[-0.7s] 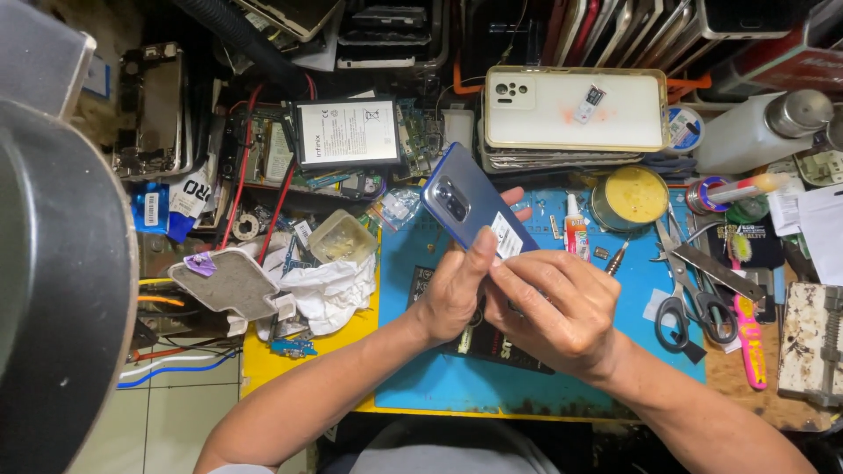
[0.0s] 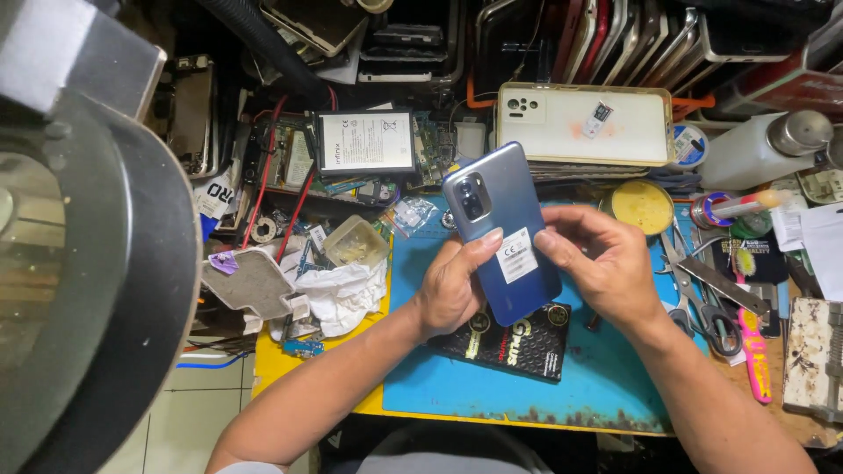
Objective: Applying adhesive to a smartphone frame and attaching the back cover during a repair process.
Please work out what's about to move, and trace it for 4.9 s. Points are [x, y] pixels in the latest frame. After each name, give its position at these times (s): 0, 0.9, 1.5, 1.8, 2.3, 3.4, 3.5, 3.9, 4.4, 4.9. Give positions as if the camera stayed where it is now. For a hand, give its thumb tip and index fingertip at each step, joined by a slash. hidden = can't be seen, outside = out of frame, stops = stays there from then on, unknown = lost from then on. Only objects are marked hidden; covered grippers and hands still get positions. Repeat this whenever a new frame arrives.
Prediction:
blue smartphone: [503, 234] [513, 229] [522, 235] [521, 235] [509, 246] [514, 258] [518, 262] [507, 249] stops
left hand: [504, 232]/[530, 218] [482, 201]/[511, 219] [495, 209]/[512, 239] [494, 211]/[510, 239] [524, 238]/[517, 224] [526, 245]/[526, 231] [533, 248]/[530, 233] [517, 235]/[515, 223] [528, 252]/[517, 220] [523, 239]/[513, 215]
right hand: [539, 239]/[538, 220] [542, 260]/[547, 239] [568, 241]/[569, 227] [568, 238]/[566, 226] [550, 249]/[549, 239] [556, 239]/[553, 242] [565, 232]/[559, 248] [533, 255]/[544, 228] [542, 260]/[546, 249] [536, 260]/[539, 227]

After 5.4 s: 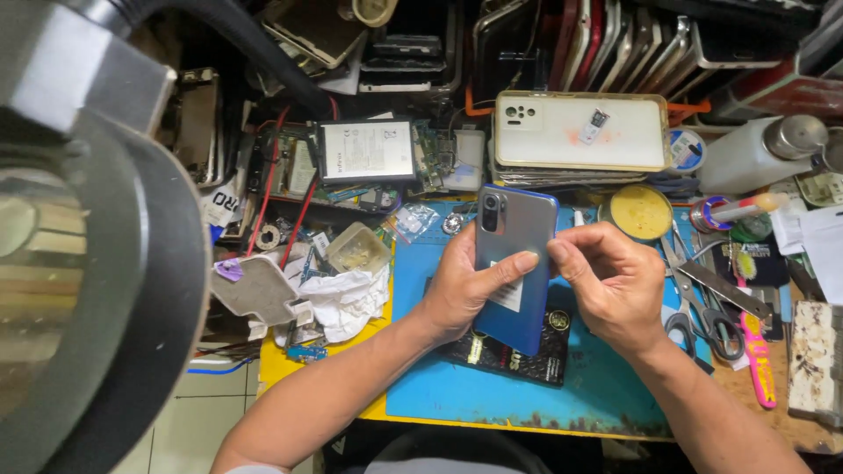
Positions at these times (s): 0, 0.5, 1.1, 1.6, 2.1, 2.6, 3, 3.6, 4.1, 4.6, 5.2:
blue smartphone: [514, 266] [503, 255] [506, 259] [509, 263] [496, 250] [498, 248] [503, 253] [504, 251] [501, 245] [489, 235] [486, 239]
left hand: [536, 255]/[522, 229] [524, 241]/[512, 223] [528, 250]/[518, 229] [531, 260]/[523, 238] [512, 236]/[503, 217] [512, 240]/[503, 221] [515, 238]/[510, 218] [512, 236]/[512, 217] [512, 236]/[504, 214] [491, 218]/[494, 203] [502, 226]/[523, 201]
right hand: [555, 244]/[551, 245] [545, 252]/[538, 235] [550, 255]/[546, 241] [555, 249]/[551, 250] [526, 272]/[532, 231] [541, 247]/[540, 232] [540, 246]/[541, 228] [572, 223]/[550, 214] [530, 256]/[533, 250] [519, 266]/[523, 251] [528, 257]/[524, 249]

